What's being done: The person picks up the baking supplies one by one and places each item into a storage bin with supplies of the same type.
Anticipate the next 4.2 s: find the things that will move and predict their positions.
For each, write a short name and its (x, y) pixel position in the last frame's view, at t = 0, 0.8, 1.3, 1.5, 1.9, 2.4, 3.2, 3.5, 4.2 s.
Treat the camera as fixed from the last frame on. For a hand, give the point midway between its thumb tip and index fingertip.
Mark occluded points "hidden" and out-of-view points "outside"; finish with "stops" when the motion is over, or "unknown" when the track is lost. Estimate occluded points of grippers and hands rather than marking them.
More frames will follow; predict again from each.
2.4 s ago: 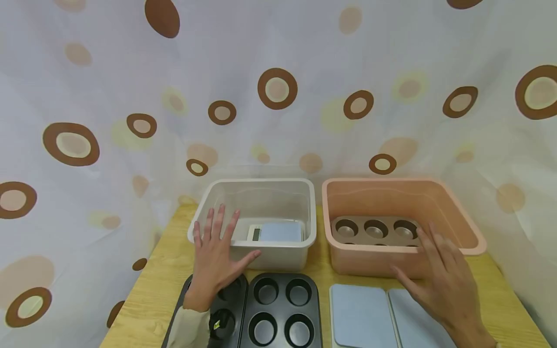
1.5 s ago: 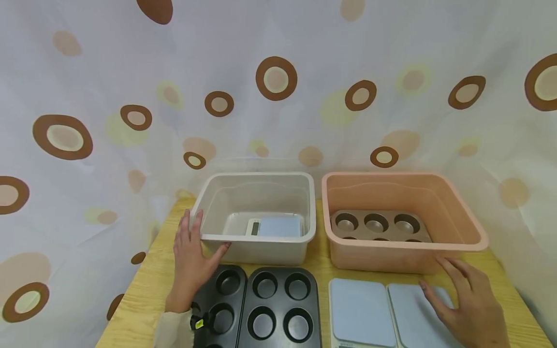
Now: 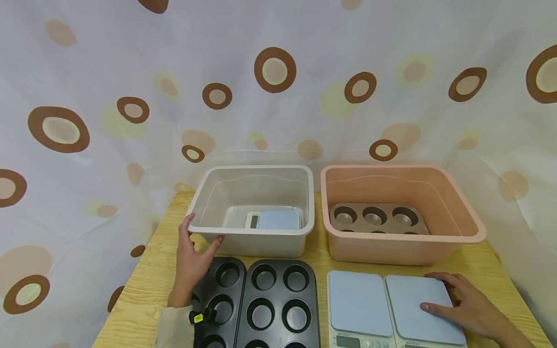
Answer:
kitchen scale with light blue top: (425, 319) (431, 322) (438, 328) (440, 328) (441, 317) (433, 301) (394, 272) (379, 252) (351, 226)
right hand: (426, 282) (430, 283) (443, 287) (445, 286) (455, 280) (456, 268) (423, 236) (410, 221) (385, 201)

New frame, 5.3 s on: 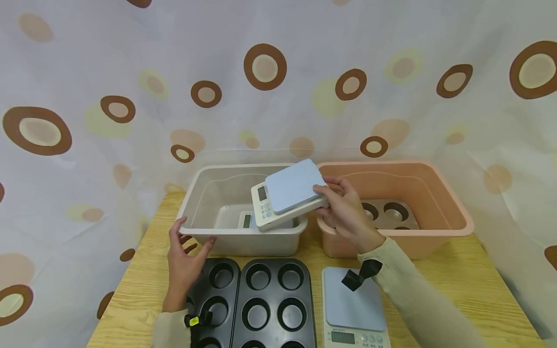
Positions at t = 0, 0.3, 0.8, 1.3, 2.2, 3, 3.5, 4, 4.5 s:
kitchen scale with light blue top: (289, 194) (284, 189) (269, 191) (259, 197) (241, 215) stops
right hand: (323, 183) (314, 176) (294, 174) (279, 180) (291, 183) (315, 194) (321, 214) (333, 229) (342, 242)

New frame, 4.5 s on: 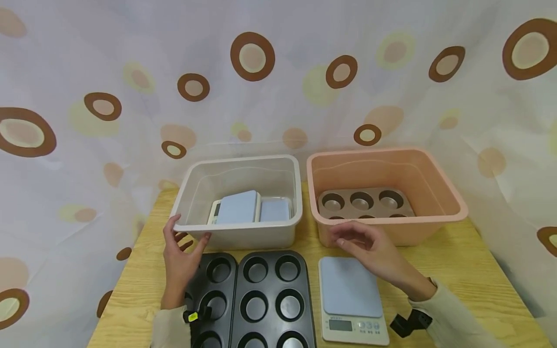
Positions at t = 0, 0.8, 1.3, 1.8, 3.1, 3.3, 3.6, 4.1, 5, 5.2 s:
kitchen scale with light blue top: (352, 299) (352, 299) (352, 299) (351, 297) (351, 300) (352, 301) (352, 301) (353, 302) (347, 293) (343, 289)
right hand: (337, 234) (346, 248) (347, 262) (348, 264) (352, 262) (354, 264) (355, 264) (359, 263) (360, 253) (357, 247)

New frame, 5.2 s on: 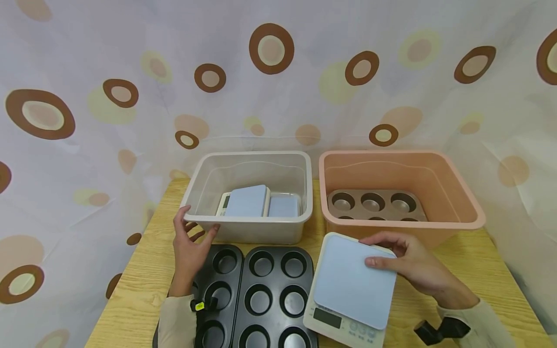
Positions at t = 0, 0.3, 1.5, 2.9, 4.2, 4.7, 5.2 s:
kitchen scale with light blue top: (352, 290) (347, 285) (320, 238) (265, 178) (245, 186) (240, 200) (240, 200)
right hand: (367, 249) (362, 242) (337, 200) (294, 157) (270, 168) (271, 176) (274, 173)

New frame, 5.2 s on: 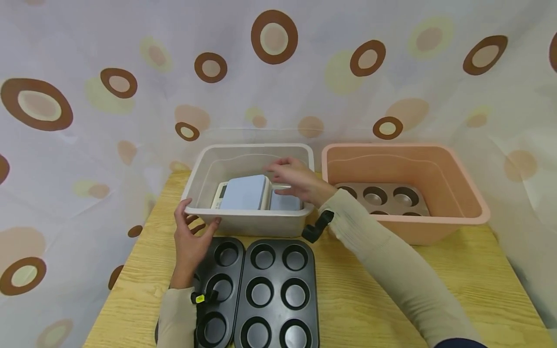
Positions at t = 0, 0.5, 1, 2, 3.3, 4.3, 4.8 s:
left hand: (214, 207) (209, 211) (207, 215) (211, 235) (199, 251) (195, 265) (191, 268)
right hand: (276, 167) (290, 163) (304, 161) (346, 162) (408, 174) (475, 173) (492, 179)

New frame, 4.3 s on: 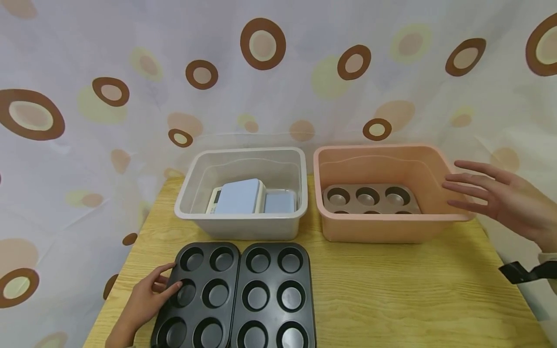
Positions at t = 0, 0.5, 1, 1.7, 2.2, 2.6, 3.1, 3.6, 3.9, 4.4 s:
black six-cup muffin tin: (198, 294) (198, 294) (198, 294) (198, 293) (192, 297) (192, 297) (190, 286) (202, 289) (215, 290) (241, 295)
left hand: (190, 270) (186, 273) (187, 274) (186, 272) (182, 269) (180, 270) (170, 269) (180, 271) (192, 268) (217, 271)
right hand: (460, 171) (477, 176) unknown

